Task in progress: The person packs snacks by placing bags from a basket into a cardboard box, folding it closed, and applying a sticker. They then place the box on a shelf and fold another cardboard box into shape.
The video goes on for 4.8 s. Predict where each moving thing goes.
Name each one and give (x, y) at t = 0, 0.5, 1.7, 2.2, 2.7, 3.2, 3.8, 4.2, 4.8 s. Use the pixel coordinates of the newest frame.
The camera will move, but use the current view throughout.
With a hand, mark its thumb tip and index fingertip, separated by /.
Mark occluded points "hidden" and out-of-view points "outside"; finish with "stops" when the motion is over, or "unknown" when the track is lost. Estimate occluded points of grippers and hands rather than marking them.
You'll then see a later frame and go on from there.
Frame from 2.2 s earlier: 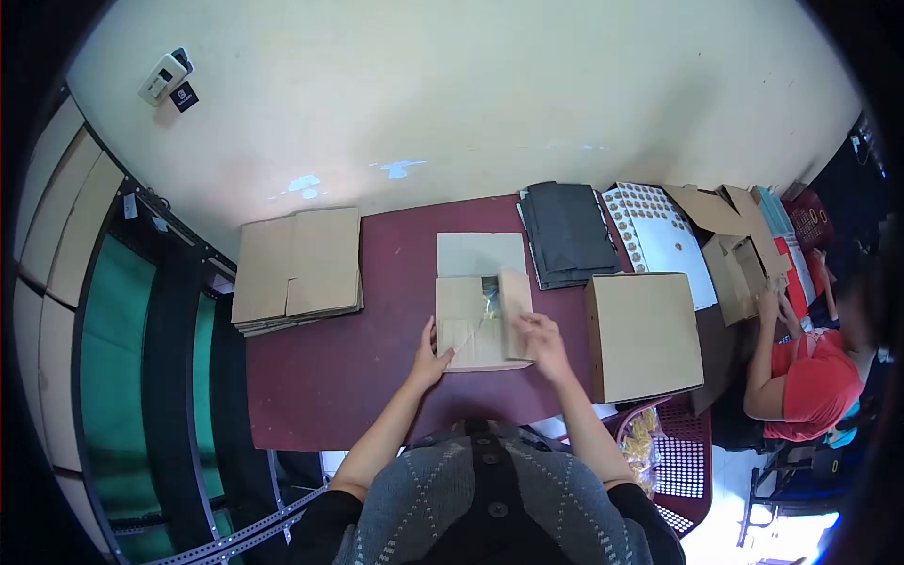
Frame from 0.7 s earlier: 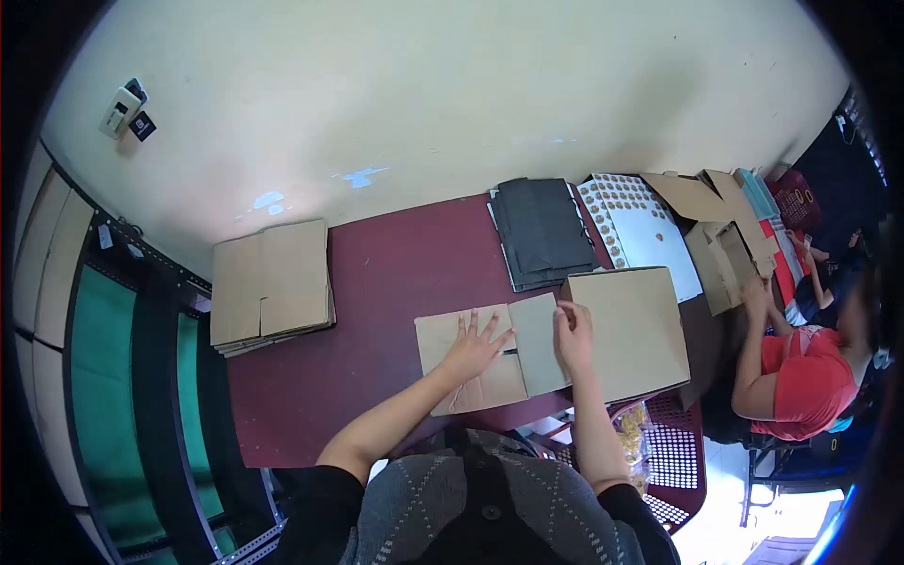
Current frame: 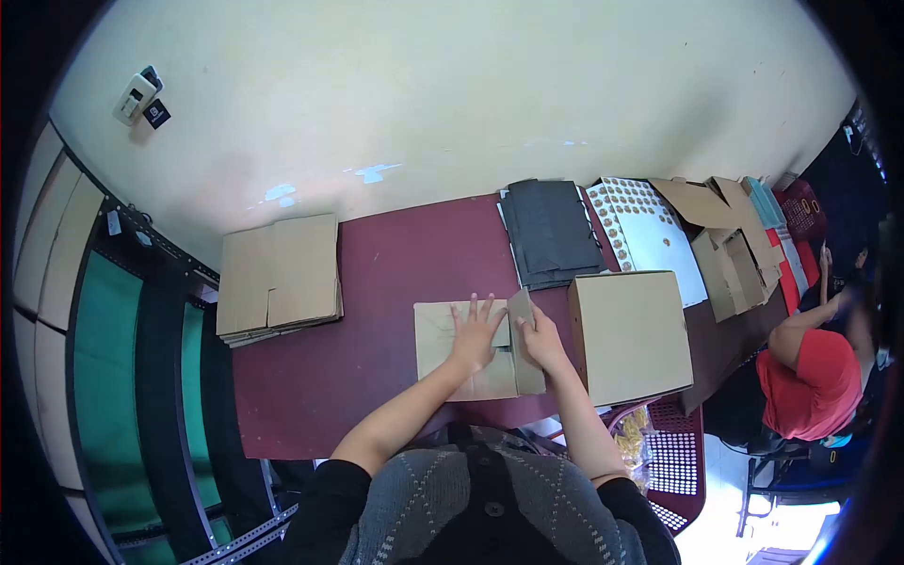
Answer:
left hand: (490, 345)/(503, 308) (496, 329)/(499, 301) (492, 310)/(488, 304) (494, 309)/(494, 286) (480, 299)/(482, 275) (465, 322)/(463, 296) (443, 355)/(436, 324) (446, 351)/(418, 333) (439, 352)/(427, 332)
right hand: (521, 320)/(526, 299) (508, 328)/(514, 296) (516, 354)/(514, 315) (515, 354)/(514, 315) (486, 348)/(492, 314) (460, 336)/(483, 316) (478, 354)/(491, 342) (498, 333)/(518, 323) (502, 339)/(501, 336)

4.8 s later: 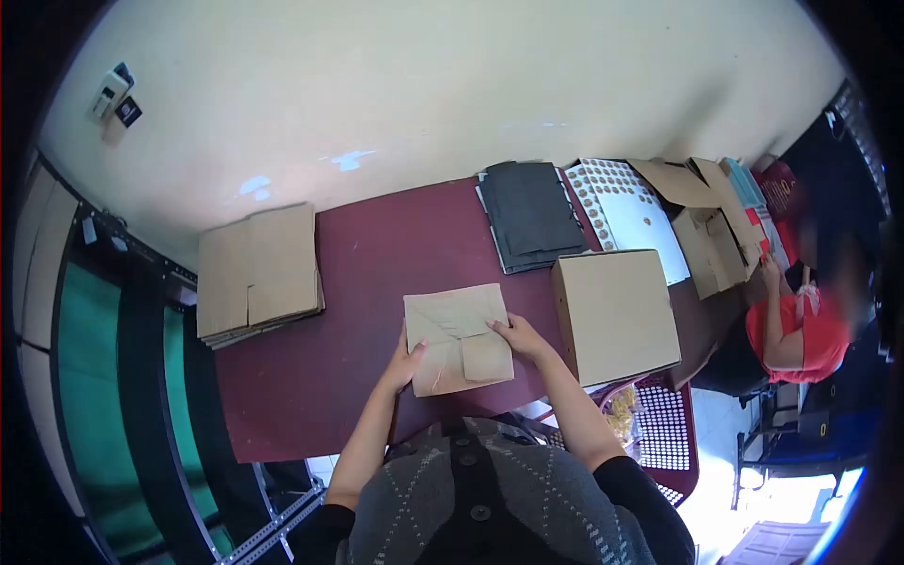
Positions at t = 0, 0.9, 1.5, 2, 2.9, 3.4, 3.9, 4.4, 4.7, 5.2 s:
round sticker: hidden hidden hidden hidden (628, 181) (545, 262) (473, 321) (457, 336) stops
left hand: (425, 340)/(411, 320) (585, 260)/(593, 248) (623, 234)/(618, 223) (628, 240)/(621, 222) (623, 197)/(621, 195) (545, 264)/(547, 264) (450, 344)/(442, 302) (452, 366)/(442, 317) (452, 365)/(451, 335) (451, 365)/(452, 343)
right hand: (488, 323)/(487, 320) (660, 239)/(655, 228) (614, 196)/(611, 194) (606, 196)/(605, 196) (634, 185)/(632, 184) (572, 251)/(570, 236) (481, 325)/(482, 322) (463, 333)/(469, 331) (462, 333)/(469, 331) (460, 332)/(485, 289)

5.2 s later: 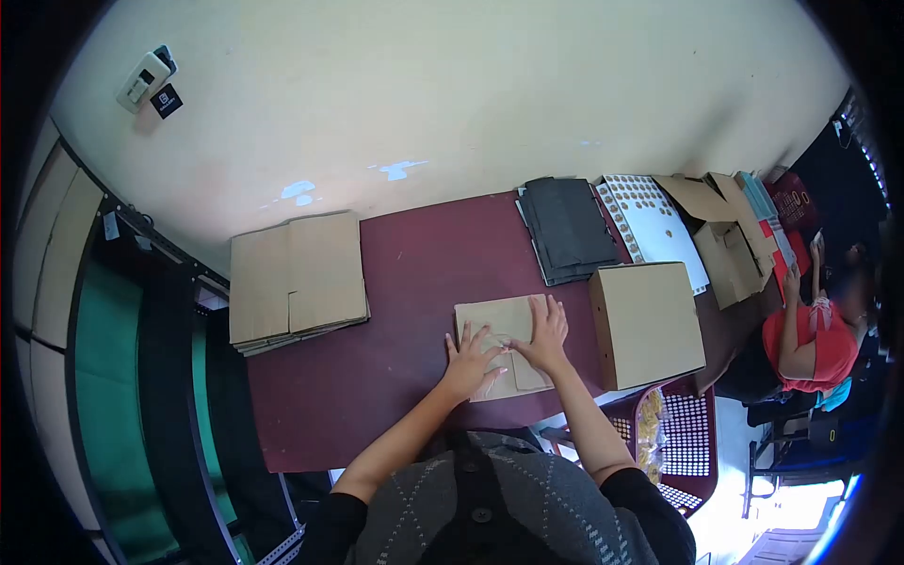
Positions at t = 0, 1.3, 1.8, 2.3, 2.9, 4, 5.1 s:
cardboard box with snacks inside: (504, 347) (504, 347) (504, 347) (503, 345) (371, 469) hidden hidden
round sticker: (506, 345) (507, 343) (506, 343) (502, 340) (371, 469) hidden hidden
left hand: (502, 373)/(503, 352) (501, 370)/(493, 346) (500, 372)/(493, 343) (471, 359)/(450, 336) outside/(313, 515) unknown
right hand: (511, 341)/(535, 300) (509, 344)/(533, 295) (508, 346)/(540, 293) (560, 343)/(539, 342) (494, 450)/(437, 411) unknown

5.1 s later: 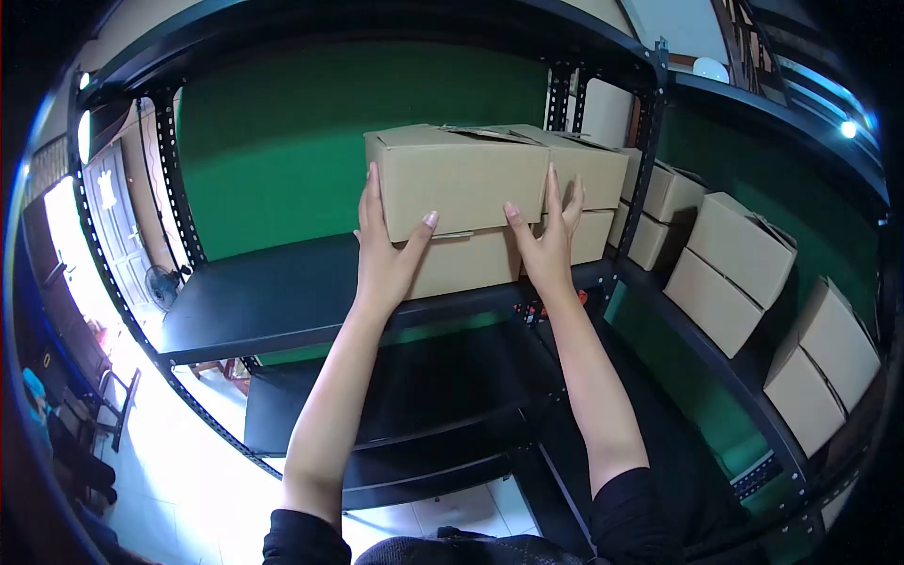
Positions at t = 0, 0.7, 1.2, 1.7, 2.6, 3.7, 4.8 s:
left hand: (434, 218)/(371, 167) (413, 212)/(373, 177) (432, 228)/(372, 178) (632, 313)/(648, 261) unknown

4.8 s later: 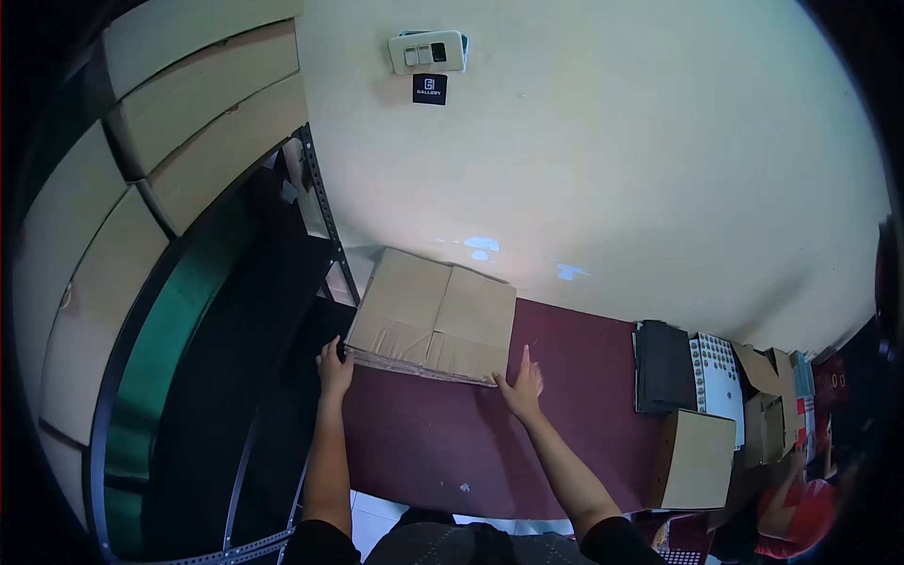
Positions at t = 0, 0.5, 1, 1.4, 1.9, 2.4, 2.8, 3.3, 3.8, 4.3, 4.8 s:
foldable empty cardboard box: (434, 315) (445, 334) (487, 435) (524, 425) (586, 440) (613, 424) (588, 429) (614, 428) (600, 452) (582, 464) (571, 465)
left hand: (350, 352)/(336, 337) (372, 378)/(355, 362) (419, 470)/(415, 462) (479, 477)/(464, 466) (549, 468)/(539, 459) (618, 522)/(624, 462) (609, 445)/(588, 410) (572, 433)/(568, 413) (554, 430)/(546, 410) (562, 428)/(549, 425) (517, 485)/(528, 478)
right hand: (495, 378)/(531, 348) (516, 379)/(524, 370) (555, 473)/(551, 463) (600, 438)/(594, 428) (635, 421)/(655, 398) (636, 419)/(631, 400) (598, 443)/(605, 411) (657, 426)/(669, 394) (654, 474)/(652, 449) (634, 501)/(630, 481) (621, 465)/(601, 446)

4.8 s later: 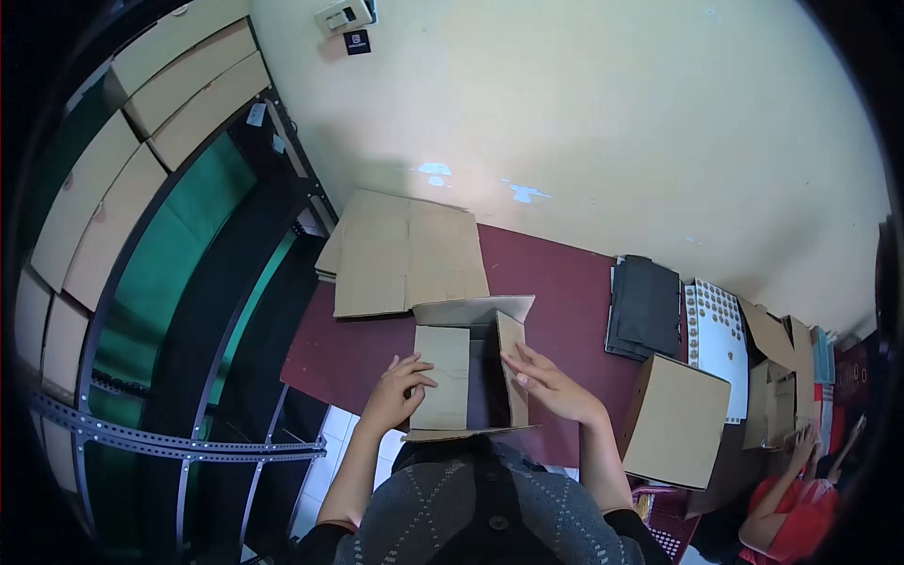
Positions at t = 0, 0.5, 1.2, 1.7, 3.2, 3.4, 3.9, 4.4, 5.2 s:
foldable empty cardboard box: (472, 373) (469, 374) (463, 370) (477, 361) (485, 338) (473, 336) (493, 365) (491, 369) (498, 377)
left hand: (420, 388)/(432, 384) (410, 438)/(436, 399) (428, 440)/(439, 407) (443, 410)/(402, 343) (496, 333)/(474, 289) (492, 327)/(469, 283) (523, 362)/(517, 321) (521, 350)/(520, 317) (509, 326)/(513, 320)
right hand: (519, 380)/(506, 356) (508, 385)/(492, 378) (486, 396)/(464, 346) (550, 388)/(545, 329) (543, 322)/(551, 301) (550, 318)/(548, 315) (571, 384)/(574, 345) (547, 362)/(548, 323) (562, 392)/(549, 356)

